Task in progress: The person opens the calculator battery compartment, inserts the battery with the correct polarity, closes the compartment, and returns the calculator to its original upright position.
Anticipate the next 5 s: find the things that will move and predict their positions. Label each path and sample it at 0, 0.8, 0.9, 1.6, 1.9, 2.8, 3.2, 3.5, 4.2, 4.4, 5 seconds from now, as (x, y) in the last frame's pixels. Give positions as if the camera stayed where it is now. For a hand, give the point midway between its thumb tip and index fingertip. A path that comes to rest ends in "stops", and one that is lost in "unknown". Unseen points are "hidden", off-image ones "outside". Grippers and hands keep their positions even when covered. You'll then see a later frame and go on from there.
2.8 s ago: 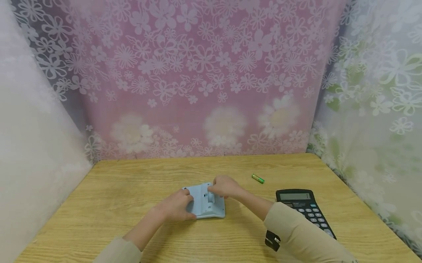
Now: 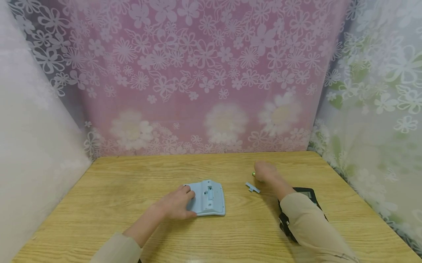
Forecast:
green battery: (255, 174) (260, 171) (260, 171) (249, 165) (233, 172) (213, 187) (210, 192) stops
right hand: (261, 174) (267, 175) (267, 175) (253, 172) (236, 172) (216, 183) stops

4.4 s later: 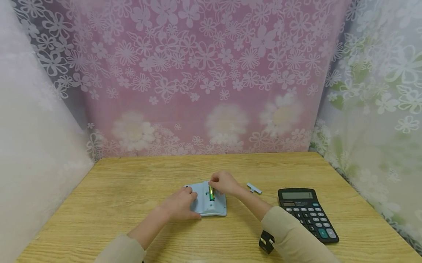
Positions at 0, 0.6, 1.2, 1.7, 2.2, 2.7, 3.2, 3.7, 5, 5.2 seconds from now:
right hand: (215, 185) (216, 185) (217, 186) (217, 187) (216, 187) (216, 188) (217, 189) (216, 192) (246, 179) (251, 181)

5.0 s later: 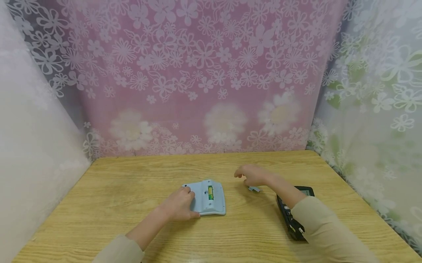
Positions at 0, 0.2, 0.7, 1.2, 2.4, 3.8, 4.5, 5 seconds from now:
light blue battery cover: (254, 188) (254, 188) (251, 186) (254, 189) (228, 182) (211, 190) stops
right hand: (244, 178) (250, 180) (255, 186) (259, 190) (231, 183) (214, 192) stops

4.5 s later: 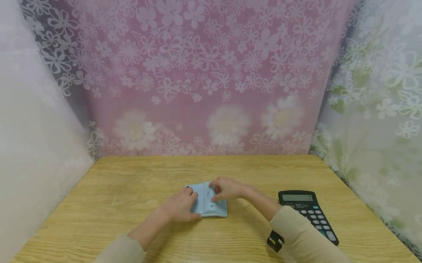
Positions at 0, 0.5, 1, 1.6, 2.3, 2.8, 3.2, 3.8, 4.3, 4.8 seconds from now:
right hand: (215, 193) (217, 193) (221, 194) (221, 194) (220, 194) (220, 194) (221, 194) (222, 193) (227, 189) (228, 188)

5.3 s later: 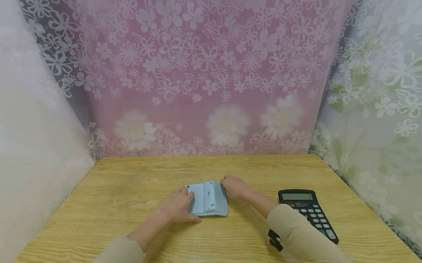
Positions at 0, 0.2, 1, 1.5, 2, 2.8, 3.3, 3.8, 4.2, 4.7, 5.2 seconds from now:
light blue calculator: (206, 199) (206, 199) (205, 198) (204, 197) (202, 188) (217, 168) (220, 165) (230, 164) (242, 164) (255, 163) (267, 163)
light blue battery cover: (212, 194) (212, 194) (211, 193) (209, 192) (207, 184) hidden hidden hidden hidden hidden hidden
left hand: (200, 208) (201, 208) (199, 205) (197, 203) (196, 194) (208, 179) (211, 169) (220, 168) (234, 173) (249, 172) (262, 173)
right hand: (228, 186) (228, 186) (228, 188) (227, 191) (225, 180) (236, 159) (242, 156) (249, 153) (259, 150) (269, 157) (279, 160)

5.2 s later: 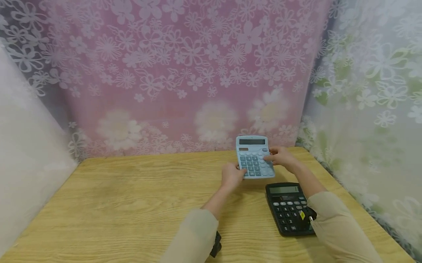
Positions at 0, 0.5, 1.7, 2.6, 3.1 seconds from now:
light blue calculator: (255, 158) (261, 158) (268, 159) (268, 166) (267, 169)
left hand: (249, 169) (256, 169) (261, 170) (260, 175) (259, 177)
right hand: (266, 154) (275, 156) (283, 159) (283, 167) (283, 172)

